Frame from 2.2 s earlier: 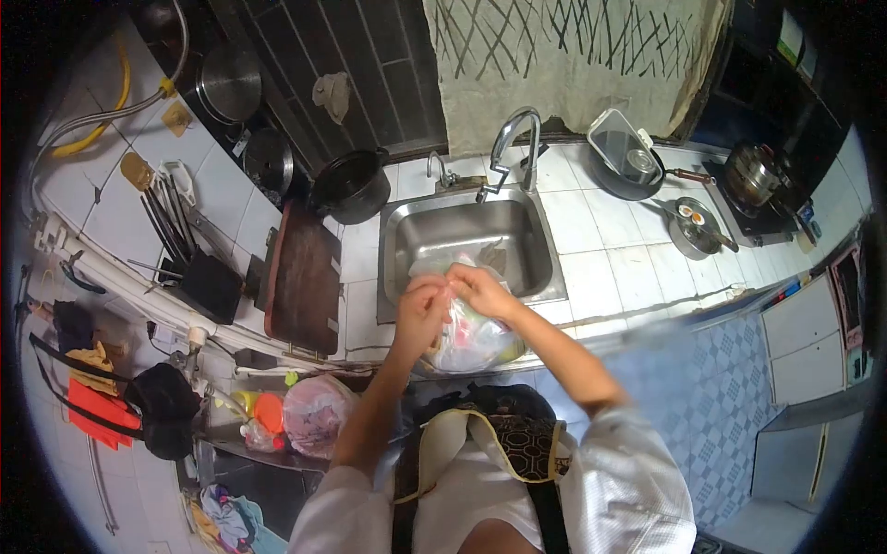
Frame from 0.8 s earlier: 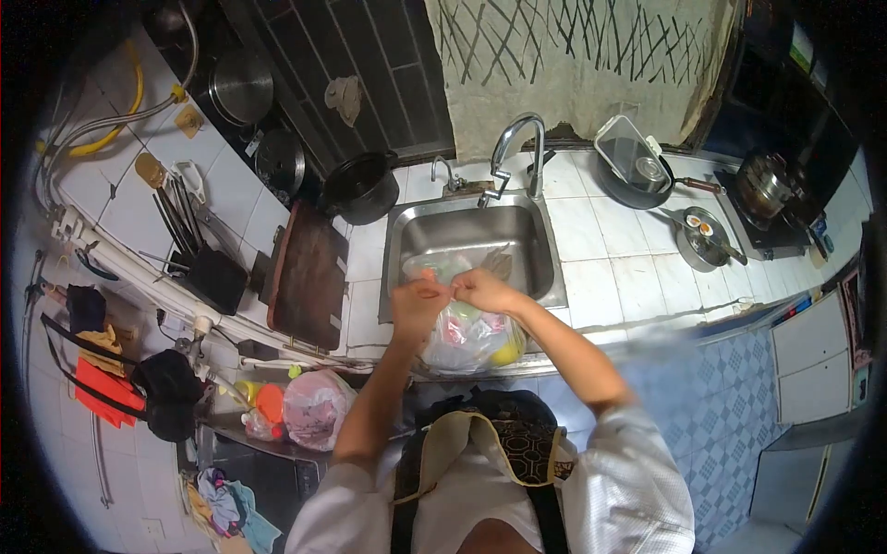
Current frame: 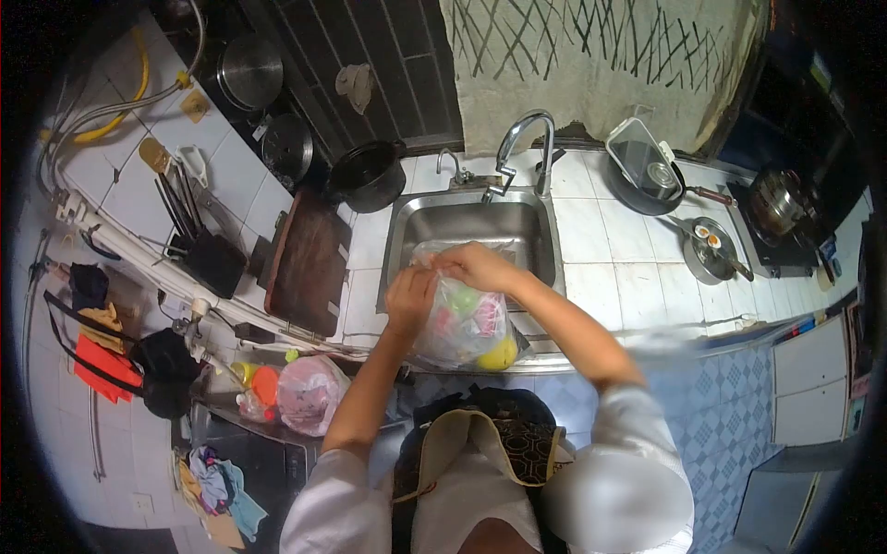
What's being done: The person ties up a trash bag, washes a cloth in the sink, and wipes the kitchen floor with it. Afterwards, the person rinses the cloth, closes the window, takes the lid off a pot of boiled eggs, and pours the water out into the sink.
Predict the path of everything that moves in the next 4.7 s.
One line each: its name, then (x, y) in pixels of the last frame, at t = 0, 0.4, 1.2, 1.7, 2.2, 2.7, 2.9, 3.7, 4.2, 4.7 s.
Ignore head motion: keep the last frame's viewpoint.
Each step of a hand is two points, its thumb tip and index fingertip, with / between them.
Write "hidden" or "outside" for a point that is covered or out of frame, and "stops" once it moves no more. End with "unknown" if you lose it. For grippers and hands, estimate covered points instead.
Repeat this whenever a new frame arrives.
clear plastic trash bag: (466, 323) (466, 320) (422, 347) (376, 442) (389, 415) (389, 387) hidden hidden hidden hidden
left hand: (433, 277)/(431, 274) (435, 285)/(434, 284) (412, 368)/(373, 333) (378, 504)/(371, 498) (406, 510)/(402, 505) (389, 440)/(387, 434) (436, 339)/(438, 337) (494, 240)/(493, 233) (471, 236)/(475, 243) (471, 251)/(472, 252)
right hand: (448, 271)/(439, 265) (453, 270)/(449, 264) (428, 350)/(413, 339) (420, 426)/(405, 428) (392, 413)/(393, 407) (464, 358)/(464, 357) (549, 214)/(546, 218) (536, 189)/(532, 191) (469, 236)/(476, 242) (478, 255)/(471, 250)

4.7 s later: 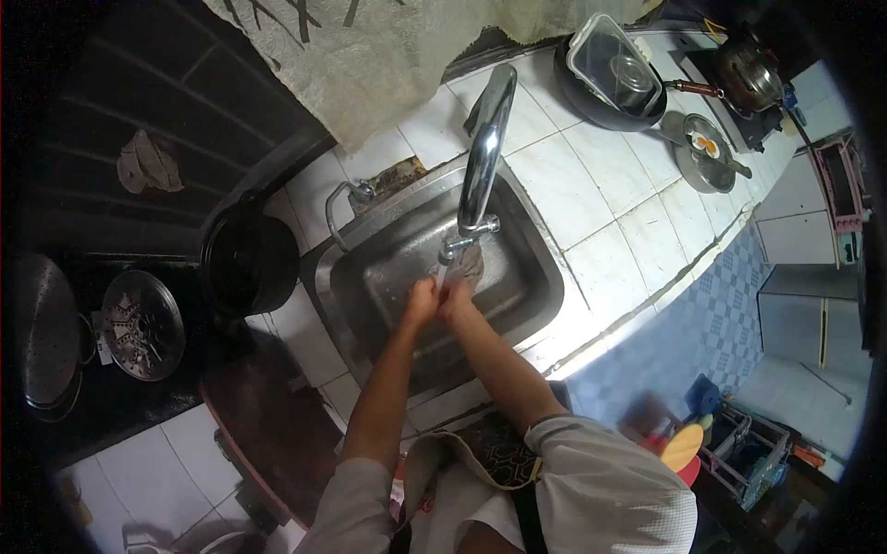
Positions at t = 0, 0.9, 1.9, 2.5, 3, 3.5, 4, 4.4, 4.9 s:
brown cleaning cloth: (467, 265) (395, 279) (451, 285) (459, 289) (432, 301) (437, 301) (445, 300) (436, 293) (445, 300)
left hand: (436, 286)/(437, 284) (386, 332)/(388, 328) (412, 311)/(415, 304) (440, 284)/(441, 286) (405, 299)/(405, 302) (433, 317)/(427, 316) (442, 314)/(435, 303) (436, 303)/(429, 292) (425, 294)/(425, 282)
right hand: (443, 279)/(430, 275) (393, 308)/(384, 291) (432, 286)/(441, 283) (452, 281)/(458, 276) (445, 297)/(435, 281) (441, 292)/(442, 283) (449, 292)/(436, 287) (443, 293)/(442, 287) (460, 306)/(459, 297)

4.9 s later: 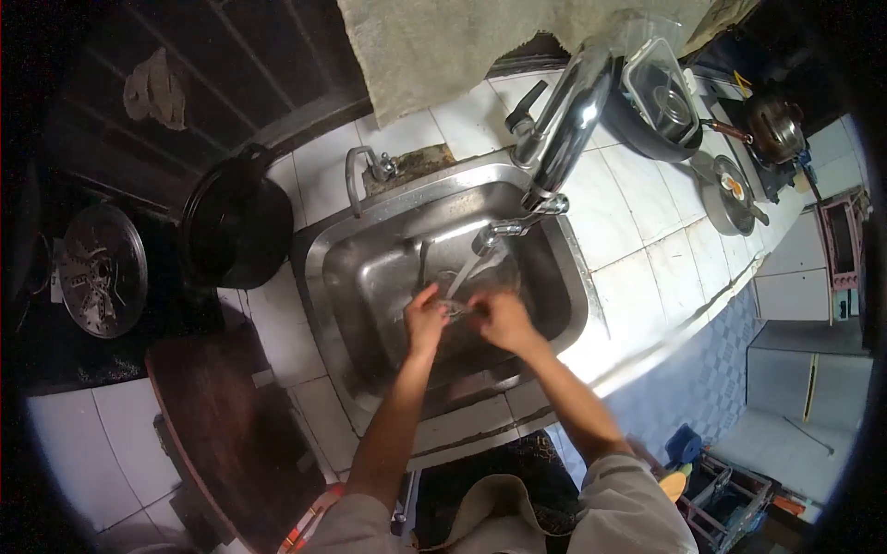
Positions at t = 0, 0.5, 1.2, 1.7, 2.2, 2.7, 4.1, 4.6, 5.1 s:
brown cleaning cloth: (455, 307) (434, 299) (430, 286) (446, 287) (434, 286) (436, 304) (438, 291) (429, 309) (440, 317)
left hand: (432, 298)/(434, 285) (433, 289)/(437, 287) (440, 291)/(435, 279) (445, 275)/(466, 279) (424, 284)/(440, 289) (432, 277)/(456, 280) (424, 288)/(441, 285) (418, 291)/(439, 290) (432, 290)/(445, 291)
right hand: (475, 316)/(474, 305) (437, 287)/(434, 290) (444, 275)/(437, 280) (424, 290)/(437, 292) (432, 290)/(445, 278) (409, 302)/(421, 300) (426, 296)/(434, 292) (418, 304)/(427, 294) (442, 270)/(447, 271)

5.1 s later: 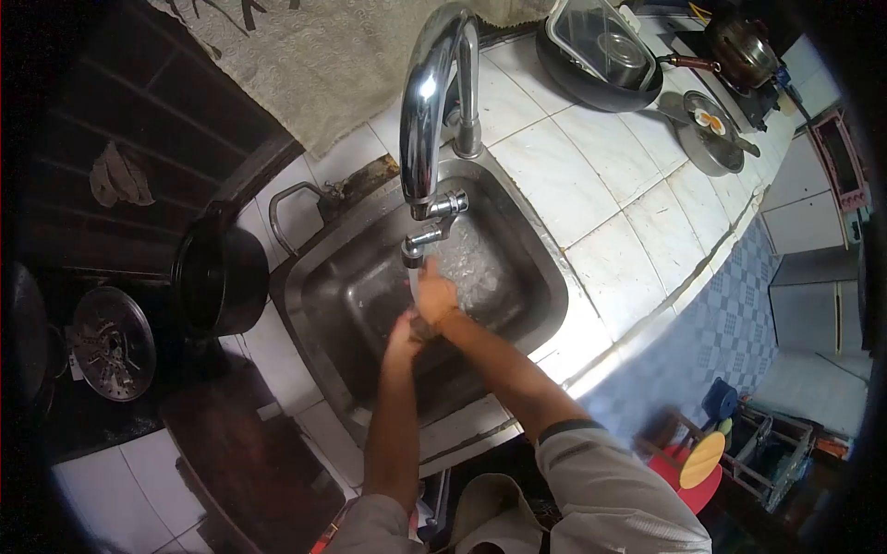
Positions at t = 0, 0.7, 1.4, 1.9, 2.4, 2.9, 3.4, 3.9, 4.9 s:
brown cleaning cloth: (420, 325) (424, 293) (411, 303) (401, 314) (410, 313) (413, 311) (438, 302) (441, 312) (420, 327)
faucet lever handle: (450, 105) (450, 105) (450, 105) (450, 105) (450, 105) (450, 105) (450, 105) (475, 97) (464, 86)
left hand: (408, 300)/(424, 298) (420, 293)/(424, 295) (384, 295)/(402, 284) (392, 301)/(409, 301) (401, 301)/(420, 297) (404, 293)/(422, 292) (428, 299)/(435, 297) (430, 303)/(432, 302) (404, 315)/(418, 312)
right hand: (410, 280)/(416, 279) (421, 289)/(427, 287) (425, 305)/(439, 287) (392, 306)/(402, 305) (412, 304)/(420, 299) (404, 309)/(415, 302) (452, 261)/(458, 251) (485, 73)/(483, 73) (429, 335)/(413, 319)

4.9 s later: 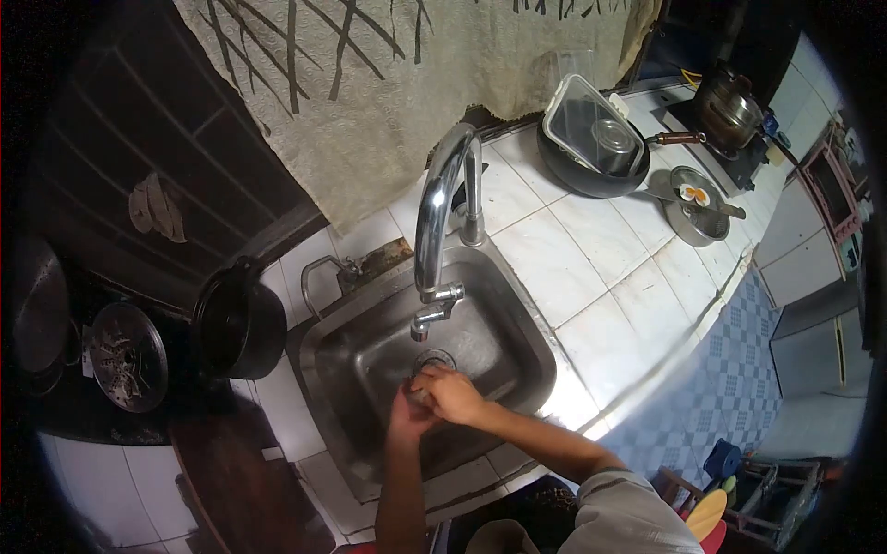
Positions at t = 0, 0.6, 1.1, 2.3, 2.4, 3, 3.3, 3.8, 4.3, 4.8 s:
brown cleaning cloth: (421, 392) (430, 389) (422, 390) (427, 409) (450, 433) (673, 472) (655, 489) (602, 511) (564, 467) (565, 433)
left hand: (408, 381)/(421, 380) (398, 384)/(430, 373) (443, 393)/(442, 398) (447, 429)/(442, 425) (460, 454)/(457, 439) (639, 476)/(635, 469) (620, 498)/(615, 494) (568, 528)/(565, 520) (538, 493)/(535, 490) (521, 458)/(518, 454)
right hand: (429, 399)/(416, 384) (428, 361)/(414, 367) (384, 374)/(387, 374) (412, 380)/(418, 376) (449, 401)/(450, 392) (707, 463)/(703, 461) (684, 477)/(689, 469) (633, 495)/(641, 485) (555, 471)/(566, 458) (555, 439)/(561, 429)

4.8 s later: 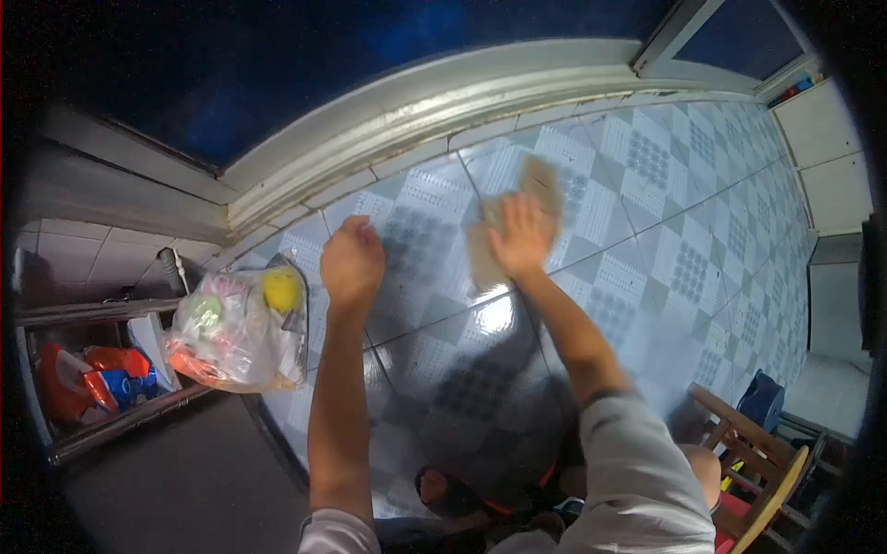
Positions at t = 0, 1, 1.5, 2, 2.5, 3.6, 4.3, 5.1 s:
brown cleaning cloth: (516, 224) (512, 280) (539, 202) (724, 239) (686, 347) (707, 330) (741, 263) (678, 277)
left hand: (367, 228)/(365, 223) (297, 262)/(292, 250) (522, 251)/(512, 233) (582, 284)/(572, 274) (664, 289)/(656, 279) (670, 302)/(663, 290) (643, 314)/(635, 302) (606, 315)/(597, 301)
right hand: (490, 237)/(505, 209) (498, 312)/(490, 278) (530, 240)/(525, 209) (717, 231)/(732, 230) (682, 351)/(696, 347) (706, 330)/(709, 321) (731, 250)/(742, 251) (674, 297)/(673, 280)

